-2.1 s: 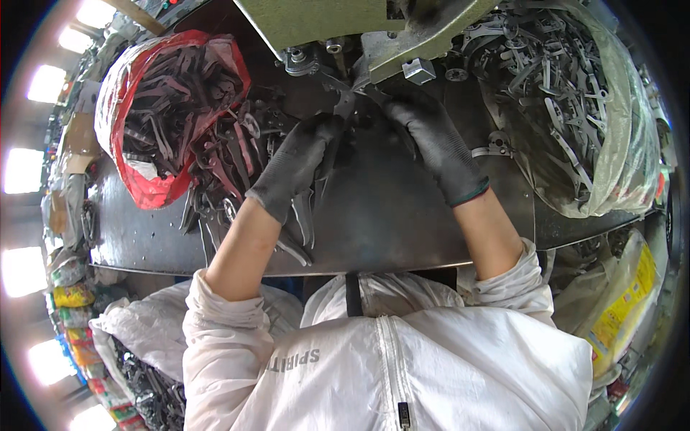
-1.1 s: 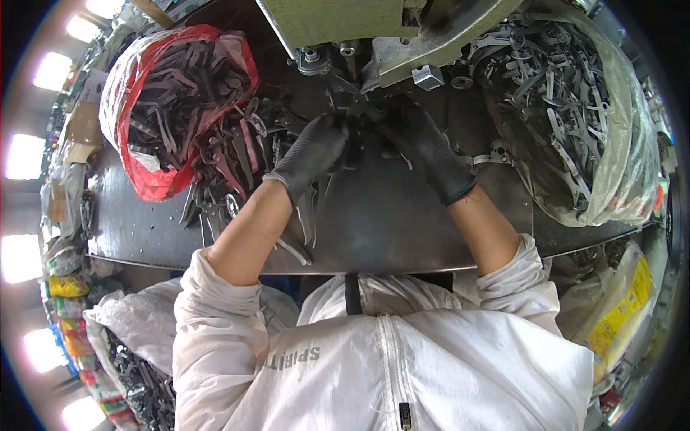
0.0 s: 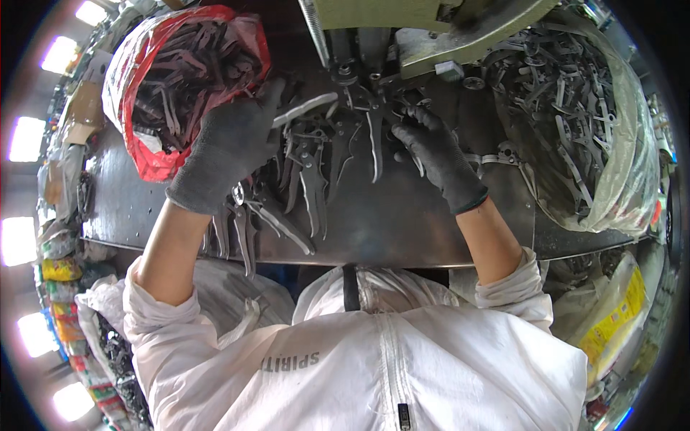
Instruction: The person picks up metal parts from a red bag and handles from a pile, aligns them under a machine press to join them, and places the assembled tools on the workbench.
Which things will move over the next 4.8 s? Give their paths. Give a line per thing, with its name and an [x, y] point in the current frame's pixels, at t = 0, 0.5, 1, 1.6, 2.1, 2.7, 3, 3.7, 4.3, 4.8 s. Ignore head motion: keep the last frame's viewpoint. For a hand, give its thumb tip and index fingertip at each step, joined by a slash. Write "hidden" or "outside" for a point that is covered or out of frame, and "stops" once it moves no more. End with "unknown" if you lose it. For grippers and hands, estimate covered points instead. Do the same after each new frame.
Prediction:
curved metal handle: [302, 110] [175, 238] hidden hidden hidden hidden hidden hidden hidden hidden
bunch of assembled metal pliers: [278, 189] [227, 202] [221, 198] [211, 198] [188, 202] [216, 238] [121, 340] hidden hidden hidden
left hand: [265, 134]/[270, 91] [184, 235]/[194, 230] [222, 208]/[221, 201] [194, 231]/[202, 227] [260, 202]/[242, 188] [306, 242]/[269, 207] [299, 262]/[234, 219] [153, 285]/[145, 271] [195, 215]/[194, 195] [201, 219]/[195, 201]
right hand: [395, 128]/[389, 118] [358, 157]/[353, 129] [294, 166]/[296, 146] [344, 185]/[345, 159] [301, 207]/[292, 190] [330, 244]/[322, 229] [266, 224]/[256, 215] [221, 231]/[215, 225] unknown

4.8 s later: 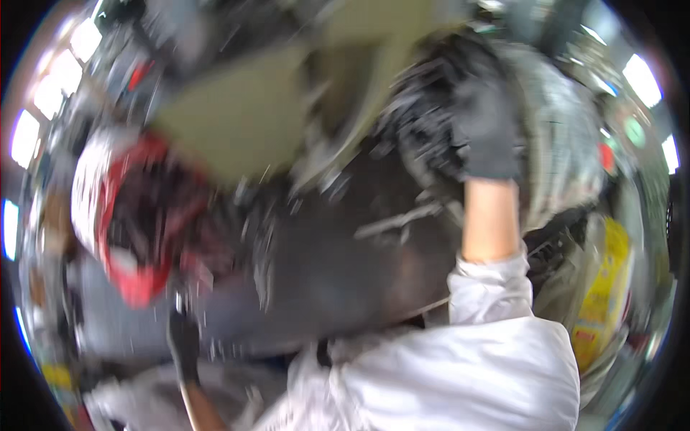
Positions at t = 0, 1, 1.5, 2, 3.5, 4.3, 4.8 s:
bunch of assembled metal pliers: [226, 253] [225, 205] [234, 230] hidden hidden hidden hidden
curved metal handle: hidden hidden hidden hidden hidden [272, 223] [256, 220]
left hand: [192, 321]/[184, 306] [202, 219]/[202, 214] [230, 250]/[227, 241] outside/[111, 421] [190, 196]/[172, 186] [248, 239]/[243, 214] [261, 235]/[243, 205]
right hand: [465, 59]/[459, 38] [234, 188]/[235, 187] [235, 245]/[231, 224] [114, 413]/[98, 389] [394, 225]/[409, 192] [369, 178]/[379, 168] [372, 230]/[370, 197]

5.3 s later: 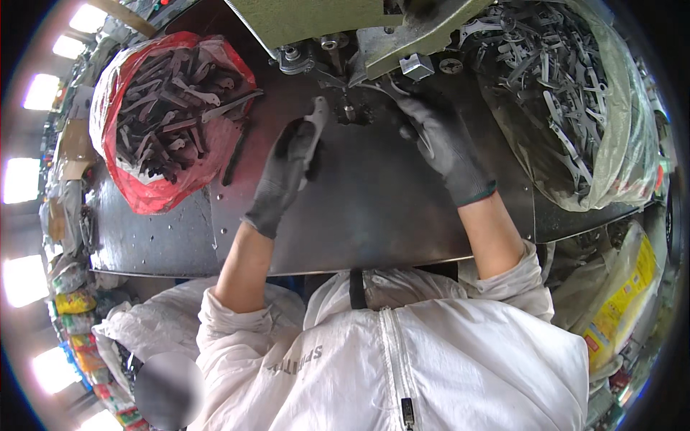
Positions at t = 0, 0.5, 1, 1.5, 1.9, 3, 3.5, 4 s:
curved metal handle: [313, 131] [328, 122] [334, 132] [330, 136] [348, 143] [320, 185] stops
metal plier body with ring jaw: [383, 92] [364, 100] [358, 111] [353, 108] [364, 115] [312, 169] stops
curved metal handle: [234, 156] [234, 156] [234, 156] [234, 138] [268, 150] [328, 113] [320, 121] [323, 115]
metal plier body with ring jaw: hidden hidden hidden hidden hidden [380, 87] [362, 99] [353, 99]
left hand: [307, 126]/[312, 128] [335, 101]/[349, 112] [288, 124]/[285, 112] [236, 150]/[232, 147] [266, 137]/[280, 130] [333, 116]/[336, 117] [325, 106]/[339, 116] [335, 108]/[345, 112]
right hand: [404, 99]/[398, 85] [362, 109]/[355, 96] [367, 119]/[364, 104] [366, 115]/[357, 108] [373, 125]/[370, 113] [383, 85]/[373, 76] [359, 98]/[351, 87] [351, 102]/[347, 94]

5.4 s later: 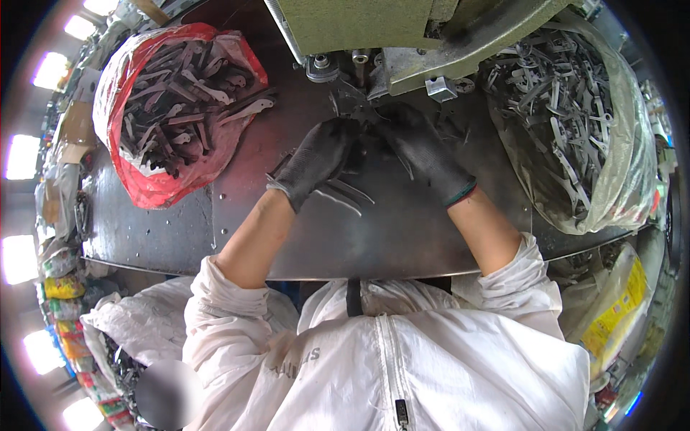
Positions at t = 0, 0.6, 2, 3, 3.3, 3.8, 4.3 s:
curved metal handle: [345, 135] [350, 148] [329, 196] [329, 196] [329, 196] hidden hidden
metal plier body with ring jaw: [377, 119] [384, 121] [302, 203] [302, 203] hidden hidden hidden
curved metal handle: [246, 111] [252, 105] [362, 129] [343, 149] [378, 155] hidden hidden
metal plier body with ring jaw: hidden hidden [408, 98] [377, 120] [390, 124] [380, 148] hidden
curved metal handle: hidden hidden hidden hidden [295, 163] [362, 145] [334, 134]
left hand: [351, 153]/[359, 135] [252, 114]/[254, 102] [357, 123]/[362, 123] [250, 117]/[242, 110] [289, 163]/[290, 140] [364, 166]/[364, 153] [346, 140]/[348, 144]
right hand: [381, 123]/[375, 119] [385, 120]/[380, 115] [412, 104]/[405, 90] [377, 123]/[375, 117] [388, 133]/[382, 130] [380, 133]/[378, 127] [462, 81]/[456, 68]

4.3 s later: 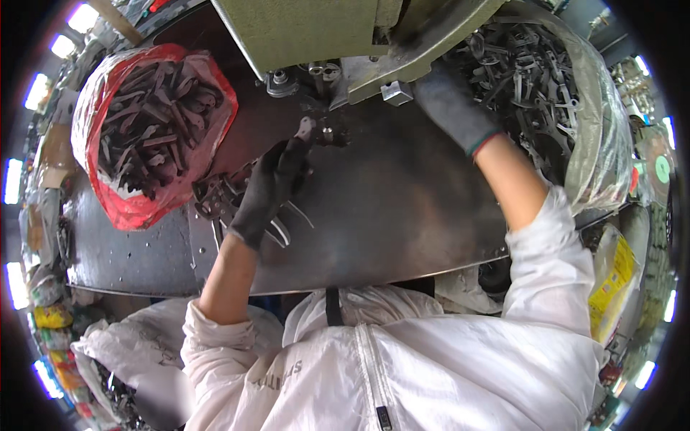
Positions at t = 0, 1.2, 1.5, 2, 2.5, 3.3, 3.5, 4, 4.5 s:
curved metal handle: [296, 149] [306, 159] [301, 157] [331, 167] [296, 212] stops
metal plier body with ring jaw: hidden [350, 134] [350, 132] [350, 140] [275, 217] stops
curved metal handle: hidden hidden hidden [259, 151] [287, 159] [306, 139] [309, 159] [303, 156] [341, 164]
metal plier body with ring jaw: hidden [410, 110] [410, 110] [410, 110] [383, 113] [338, 121] [338, 131] [329, 128] [346, 136]
left hand: [305, 153]/[309, 157] [192, 129]/[194, 114] [190, 131]/[188, 117] [263, 157]/[256, 134] [307, 156]/[306, 159] [314, 135]/[324, 136] [297, 142]/[300, 137] [156, 144]/[156, 132] [177, 149]/[169, 136]
right hand: [418, 84]/[411, 72] [341, 131]/[339, 132] [340, 136]/[334, 134] [350, 145]/[344, 144] [399, 94]/[399, 81] [341, 133]/[336, 120] [341, 142]/[339, 130] [339, 135]/[333, 128] [350, 146]/[345, 136]

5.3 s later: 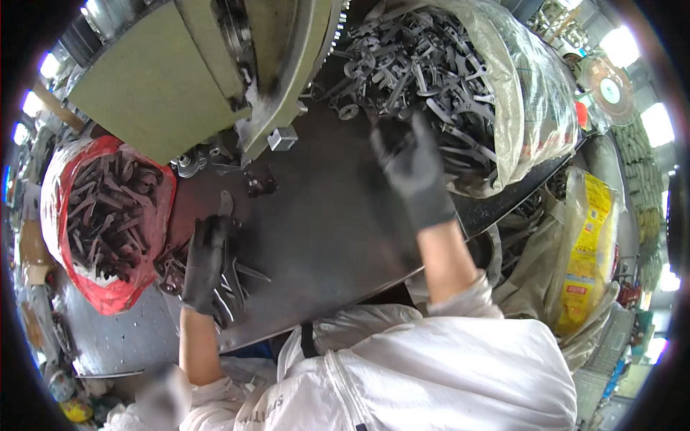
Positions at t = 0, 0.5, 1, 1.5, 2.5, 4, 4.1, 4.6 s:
curved metal handle: [223, 221] [232, 218] [232, 204] [235, 204] [240, 210] [249, 218] [253, 215] [241, 217]
metal plier body with ring jaw: hidden [379, 160] [299, 154] [256, 172] [257, 179] [264, 194] [269, 191] [265, 197]
curved metal handle: hidden hidden hidden hidden hidden [174, 174] [178, 171] [205, 196]
left hand: [225, 221]/[233, 219] [232, 222]/[238, 223] [234, 209]/[238, 209] [234, 192]/[243, 190] [123, 220]/[119, 221] [214, 169]/[208, 155] [218, 173]/[208, 156] [231, 201]/[230, 201]
right hand: [408, 116]/[401, 115] [379, 164]/[379, 158] [306, 165]/[304, 155] [264, 174]/[260, 167] [262, 184]/[259, 174] [263, 168]/[261, 156] [283, 167]/[276, 150] [272, 188]/[269, 164]

